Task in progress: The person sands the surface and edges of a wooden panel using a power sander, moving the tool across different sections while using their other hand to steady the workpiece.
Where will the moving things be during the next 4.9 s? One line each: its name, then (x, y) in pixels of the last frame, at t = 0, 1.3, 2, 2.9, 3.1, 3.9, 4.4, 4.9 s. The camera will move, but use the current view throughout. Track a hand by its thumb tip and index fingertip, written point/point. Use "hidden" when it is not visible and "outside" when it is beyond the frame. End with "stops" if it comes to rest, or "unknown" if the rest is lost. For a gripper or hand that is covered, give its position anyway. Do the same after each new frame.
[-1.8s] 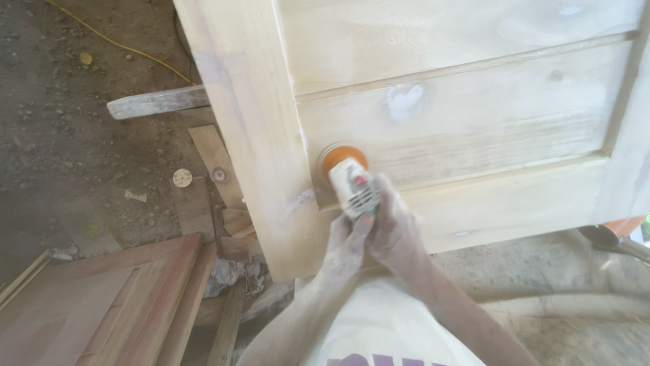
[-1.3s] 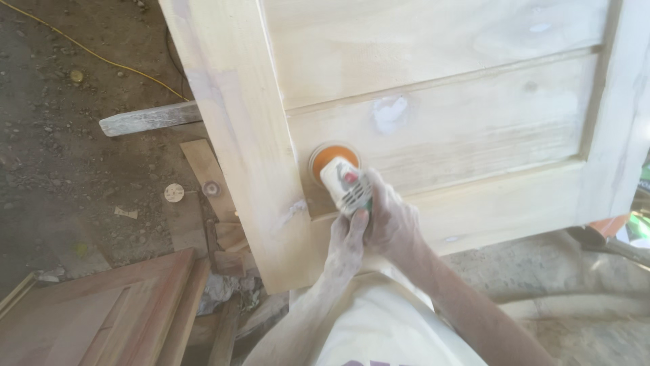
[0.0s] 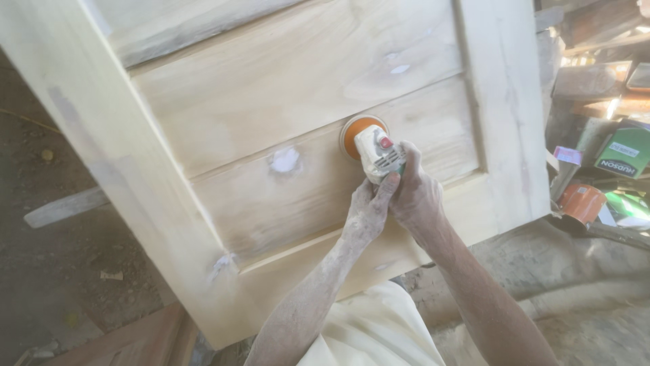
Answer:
power sander with orange disc: (378, 155) (453, 100) (470, 151) (449, 182) (466, 172) (450, 152) (448, 176) (452, 169)
left hand: (396, 174)/(388, 168) (469, 119)/(440, 123) (485, 171)/(452, 168) (462, 207)/(438, 200) (486, 194)/(456, 187) (458, 177)/(441, 172) (463, 202)/(436, 194) (470, 192)/(445, 186)
right hand: (381, 177)/(405, 143) (448, 124)/(483, 96) (457, 170)/(495, 149) (459, 198)/(479, 176) (467, 193)/(495, 167) (454, 173)/(480, 147) (460, 193)/(479, 169) (462, 185)/(482, 163)

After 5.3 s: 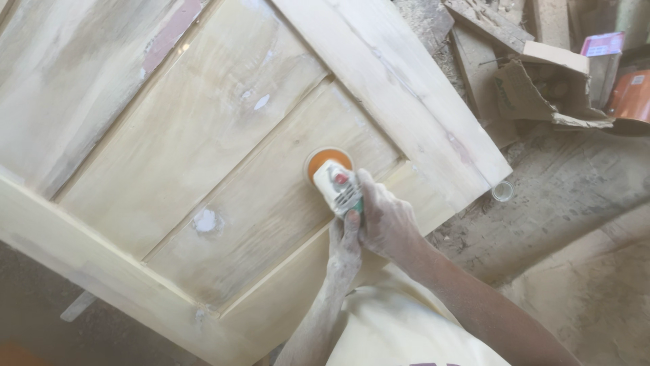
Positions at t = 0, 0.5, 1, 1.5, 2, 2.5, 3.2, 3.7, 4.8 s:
power sander with orange disc: (338, 188) (347, 152) (335, 122) (326, 114) (367, 157) (331, 218) (382, 183) (267, 273) (353, 196)
left hand: (355, 211)/(360, 193) (361, 175)/(363, 160) (346, 150)/(354, 144) (333, 143)/(340, 135) (381, 181)/(379, 170) (349, 244)/(350, 229) (398, 208)/(390, 199) (290, 283)/(302, 262) (365, 221)/(371, 207)
right hand: (350, 201)/(363, 171) (358, 176)/(375, 134) (343, 152)/(365, 111) (335, 143)/(353, 106) (374, 180)/(396, 144) (341, 230)/(352, 206) (381, 209)/(401, 172) (279, 291)/(273, 261) (360, 214)/(367, 185)

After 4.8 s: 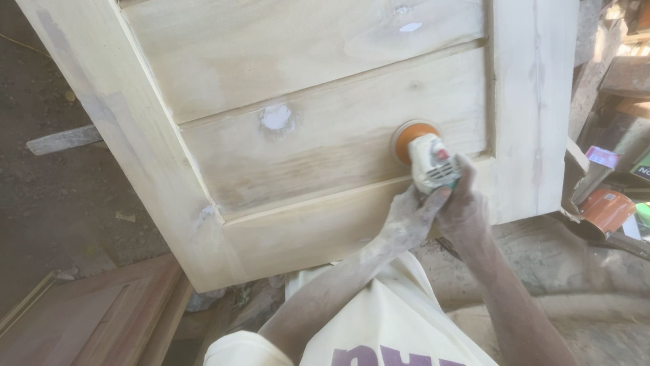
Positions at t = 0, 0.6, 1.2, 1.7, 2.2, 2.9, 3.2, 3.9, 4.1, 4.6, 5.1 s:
power sander with orange disc: (433, 165) (369, 174) (288, 196) (266, 200) (265, 193) (249, 209) (281, 205) (468, 143) (455, 146) (238, 187) (369, 145)
left hand: (448, 189)/(433, 184) (373, 205)/(368, 195) (298, 223)/(309, 209) (274, 223)/(290, 209) (269, 226)/(284, 212) (254, 237)/(270, 220) (290, 232)/(303, 215) (280, 176)/(249, 143) (277, 150)/(246, 114) (173, 124)/(145, 94) (269, 161)/(232, 123)
right hand: (428, 184)/(457, 159) (365, 196)/(392, 172) (282, 221)/(297, 184) (260, 218)/(272, 185) (268, 228)/(280, 190) (257, 230)/(266, 198) (284, 230)/(297, 196) (444, 167)/(491, 145) (428, 167)/(472, 147) (251, 216)/(262, 172) (358, 177)/(390, 138)

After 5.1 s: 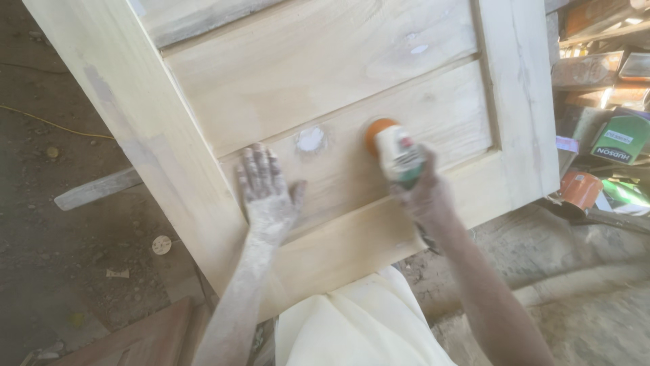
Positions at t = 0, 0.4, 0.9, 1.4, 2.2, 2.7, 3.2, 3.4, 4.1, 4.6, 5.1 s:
power sander with orange disc: (399, 155) (462, 118) (278, 157) (338, 106) (248, 138) (383, 83) (476, 49) (429, 72) (475, 54) outside outside
left hand: (305, 182)/(269, 151) (378, 180)/(367, 143) (230, 169)/(197, 147) (208, 143)/(159, 124) (267, 157)/(275, 145) (407, 99)/(399, 96) (493, 67)/(468, 76) (444, 90)/(438, 90) (493, 67)/(467, 81) outside/(444, 15) outside/(437, 6)
right hand: (391, 185)/(419, 145) (440, 139)/(481, 114) (286, 187)/(298, 138) (334, 137)/(359, 99) (263, 160)/(270, 118) (381, 109)/(411, 69) (453, 82)/(499, 47) (422, 99)/(456, 60) (463, 78)/(500, 46) (450, 2)/outside outside

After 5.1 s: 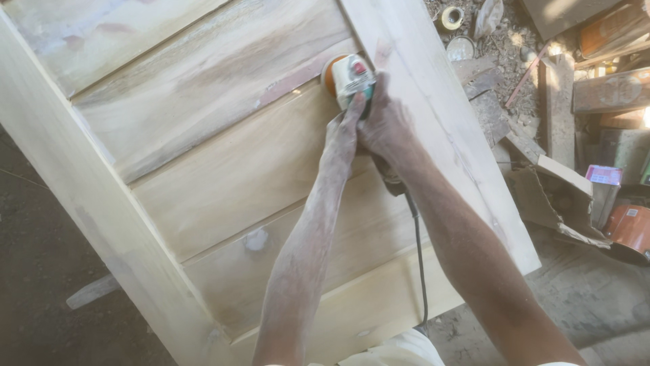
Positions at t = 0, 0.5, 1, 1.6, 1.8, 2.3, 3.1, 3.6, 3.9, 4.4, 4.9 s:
power sander with orange disc: (353, 81) (369, 109) (263, 203) (360, 139) (368, 122) (221, 221) (236, 243) (186, 265) (174, 248) (136, 196) (182, 265)
left hand: (357, 98)/(361, 107) (381, 124)/(377, 127) (274, 220)/(282, 204) (373, 160)/(377, 155) (375, 138)/(380, 146) (228, 238)/(246, 218) (236, 267)/(257, 251) (185, 287)/(211, 273) (171, 270)/(202, 263) (136, 217)/(177, 218) (185, 282)/(208, 271)
right hand: (349, 109)/(375, 79) (369, 135)/(392, 111) (275, 221)/(282, 188) (363, 167)/(385, 135) (360, 150)/(390, 118) (227, 241)/(236, 211) (233, 269)/(252, 233) (180, 291)/(195, 252) (170, 273)/(185, 237) (136, 224)/(148, 191) (168, 289)/(189, 251)

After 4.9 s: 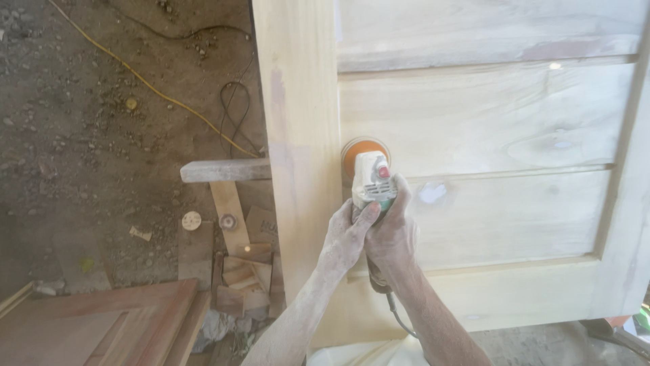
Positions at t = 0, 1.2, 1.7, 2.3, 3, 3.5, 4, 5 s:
power sander with orange disc: (373, 183) (385, 109) (544, 99) (606, 104) (583, 105) (626, 87) (571, 156) (624, 138)
left hand: (378, 202)/(374, 200) (395, 129)/(394, 121) (571, 117)/(537, 123) (615, 124)/(566, 135) (596, 126)/(561, 124) outside/(593, 113) (574, 183)/(550, 174) (645, 161)/(594, 159)
right hand: (357, 202)/(399, 173) (395, 133)/(419, 107) (525, 133)/(578, 99) (573, 125)/(624, 111) (567, 133)/(612, 110) (602, 115)/outside (563, 183)/(606, 162) (607, 161)/outside

